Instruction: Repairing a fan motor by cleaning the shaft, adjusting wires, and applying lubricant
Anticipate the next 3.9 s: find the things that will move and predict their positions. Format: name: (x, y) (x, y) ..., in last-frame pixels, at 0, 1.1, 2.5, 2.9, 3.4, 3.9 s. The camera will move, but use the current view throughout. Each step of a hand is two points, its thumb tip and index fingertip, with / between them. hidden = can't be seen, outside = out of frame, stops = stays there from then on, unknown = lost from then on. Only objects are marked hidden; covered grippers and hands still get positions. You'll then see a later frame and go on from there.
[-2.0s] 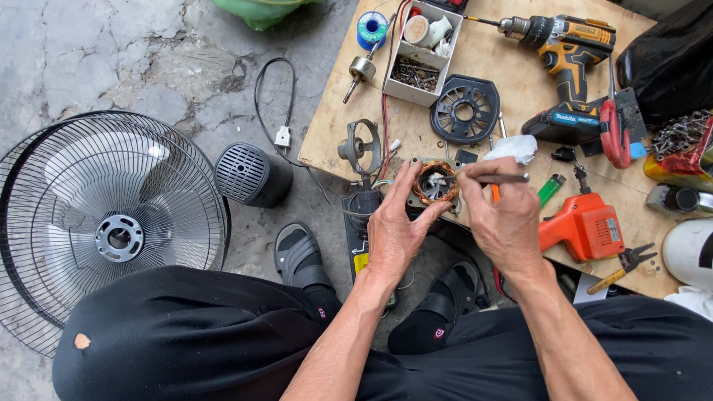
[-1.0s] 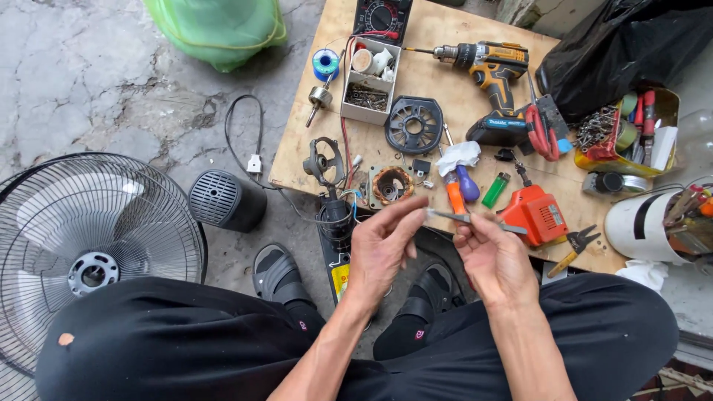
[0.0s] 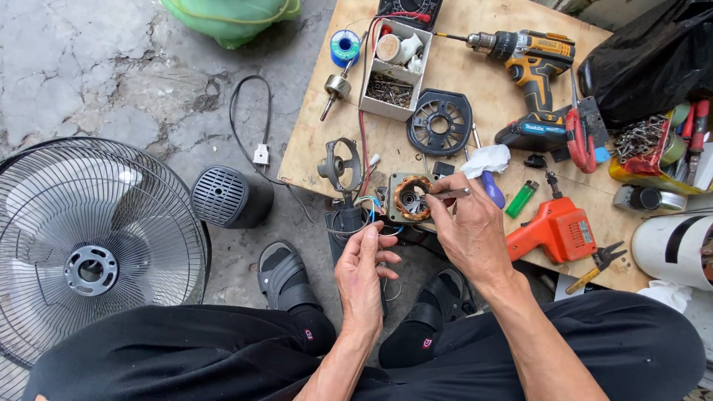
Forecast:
metal tweezers: (446, 195) (441, 266) hidden (507, 215) (492, 171) (493, 168)
small wad of white tissue: (413, 206) (396, 254) stops
left hand: (371, 232)/(382, 224) (366, 244)/(382, 241) (384, 246)/(395, 237) (383, 243)/(408, 261) (389, 237)/(416, 288) (388, 242)/(405, 268)
right hand: (431, 196)/(437, 193) (428, 270)/(433, 263) (497, 210)/(497, 186) (521, 190)/(512, 190) (493, 187)/(492, 171) (492, 189)/(489, 175)

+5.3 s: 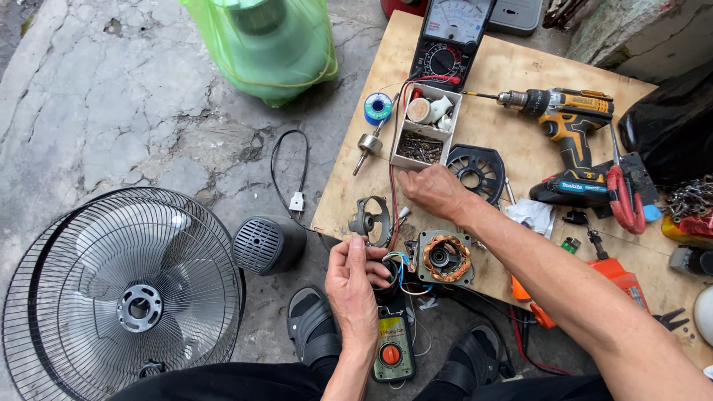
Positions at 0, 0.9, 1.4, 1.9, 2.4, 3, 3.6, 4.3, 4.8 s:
metal tweezers: hidden hidden hidden hidden hidden (516, 220) (516, 220) (582, 266) (521, 272)
left hand: (356, 243)/(365, 246) (344, 237)/(359, 237) (338, 237)/(353, 238) (336, 237)/(349, 238) (330, 230)/(341, 232) (395, 166)/(394, 170) (431, 153)/(421, 167) (441, 192)/(441, 166) (495, 239)/(514, 236)
right hand: (416, 175)/(414, 187) (402, 182)/(405, 179) (421, 181)/(411, 185) (409, 180)/(401, 175) (417, 189)/(401, 182) (522, 207)/(519, 206) (593, 260)/(586, 247) (566, 294)/(587, 272) (543, 330)/(563, 285)

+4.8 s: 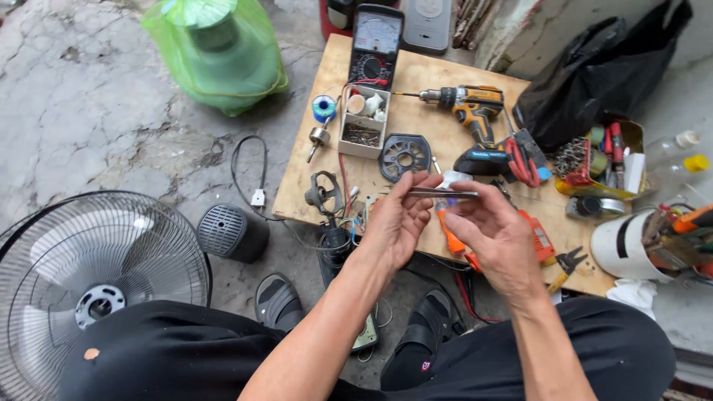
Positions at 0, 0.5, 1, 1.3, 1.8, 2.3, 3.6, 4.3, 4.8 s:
metal tweezers: (432, 194) (388, 139) (364, 144) (357, 146) (374, 138) (428, 152) (505, 183) (434, 213) (416, 218)
small washer: hidden hidden hidden hidden hidden (373, 152) (390, 186) (399, 208) (384, 209)
left hand: (412, 174)/(427, 174) (266, 142)/(304, 155) (246, 148)/(271, 152) (248, 151)/(271, 154) (254, 150)/(274, 152) (378, 157)/(362, 131) (393, 191)/(393, 180) (394, 211)/(395, 200) (371, 214)/(377, 208)
right hand: (444, 220)/(453, 185) (372, 144)/(374, 139) (355, 149)/(354, 142) (350, 149)/(348, 143) (362, 143)/(361, 138) (427, 152)/(427, 149) (500, 170)/(486, 170) (406, 207)/(409, 203) (392, 211)/(392, 212)

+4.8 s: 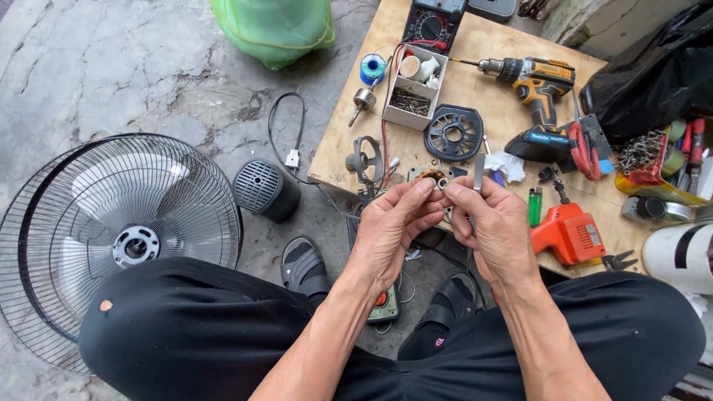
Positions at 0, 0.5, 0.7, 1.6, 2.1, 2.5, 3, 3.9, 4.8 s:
metal tweezers: (476, 196) (469, 200) (467, 201) (462, 198) (456, 216) (464, 223) (445, 212) (404, 130) hidden
small washer: (442, 183) (428, 184) (431, 195) (427, 190) (425, 188) (410, 187) (393, 186) hidden hidden
left hand: (428, 186)/(432, 181) (415, 181)/(411, 184) (420, 192)/(422, 193) (391, 193)/(413, 189) (431, 203)/(422, 176) (425, 192)/(428, 186) (386, 172)/(400, 187) (318, 105)/(316, 111) (353, 119)/(347, 122)
right hand: (451, 186)/(450, 187) (440, 182)/(450, 177) (438, 181)/(443, 174) (444, 166)/(439, 173) (438, 174)/(422, 182) (440, 186)/(428, 189) (425, 178)/(417, 180) (406, 138)/(402, 140) (355, 87)/(380, 82)

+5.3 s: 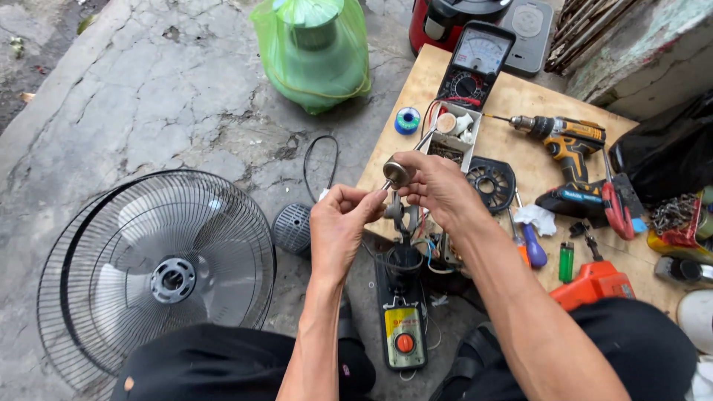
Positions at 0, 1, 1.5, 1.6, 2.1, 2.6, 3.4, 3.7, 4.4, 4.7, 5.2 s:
motor rotor with steel shaft: (399, 172) (467, 235) (452, 232) (450, 233) (445, 232) (442, 232) (438, 232) stops
left hand: (388, 194)/(375, 196) (408, 233)/(413, 228) (385, 230)/(399, 224) (386, 230)/(401, 225) (398, 235)/(405, 223) (394, 235)/(400, 222) (391, 233)/(395, 236) (393, 235)/(399, 236) (419, 246)/(416, 231) (424, 246)/(424, 231) (410, 247)/(412, 236)
right hand: (393, 158)/(404, 166) (476, 235)/(473, 236) (453, 230)/(454, 231) (451, 231)/(451, 230) (442, 230)/(443, 227) (442, 232)/(443, 229) (435, 234)/(436, 226) (434, 234)/(437, 224) (439, 239)/(437, 231) (436, 239)/(433, 230) (431, 240)/(431, 224)

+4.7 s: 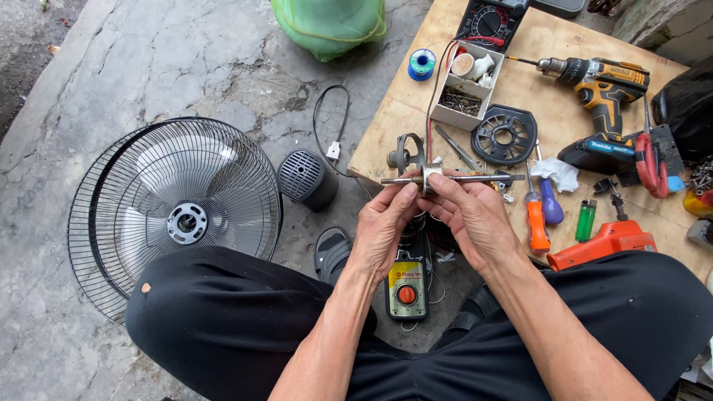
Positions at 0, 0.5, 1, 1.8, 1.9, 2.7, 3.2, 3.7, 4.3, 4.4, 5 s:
motor rotor with steel shaft: (431, 178) (430, 175) (425, 176) (427, 173) (428, 173) (442, 166) (449, 167) (451, 167) (517, 121) (544, 98) (559, 88)
left hand: (417, 184)/(419, 170) (402, 185)/(406, 175) (403, 183)/(404, 176) (394, 188)/(391, 167) (359, 179)/(354, 166) (377, 241)/(376, 234) (379, 241)/(376, 237) (379, 241)/(374, 239) (356, 139)/(353, 129) (392, 100)/(395, 99) (421, 83)/(427, 90)
right hand: (427, 174)/(429, 169) (423, 176)/(427, 162) (419, 186)/(429, 161) (423, 183)/(433, 159) (423, 183)/(434, 160) (439, 175)/(448, 156) (447, 175)/(455, 158) (447, 175)/(457, 158) (517, 129)/(522, 114) (546, 103)/(559, 92) (564, 91)/(566, 85)

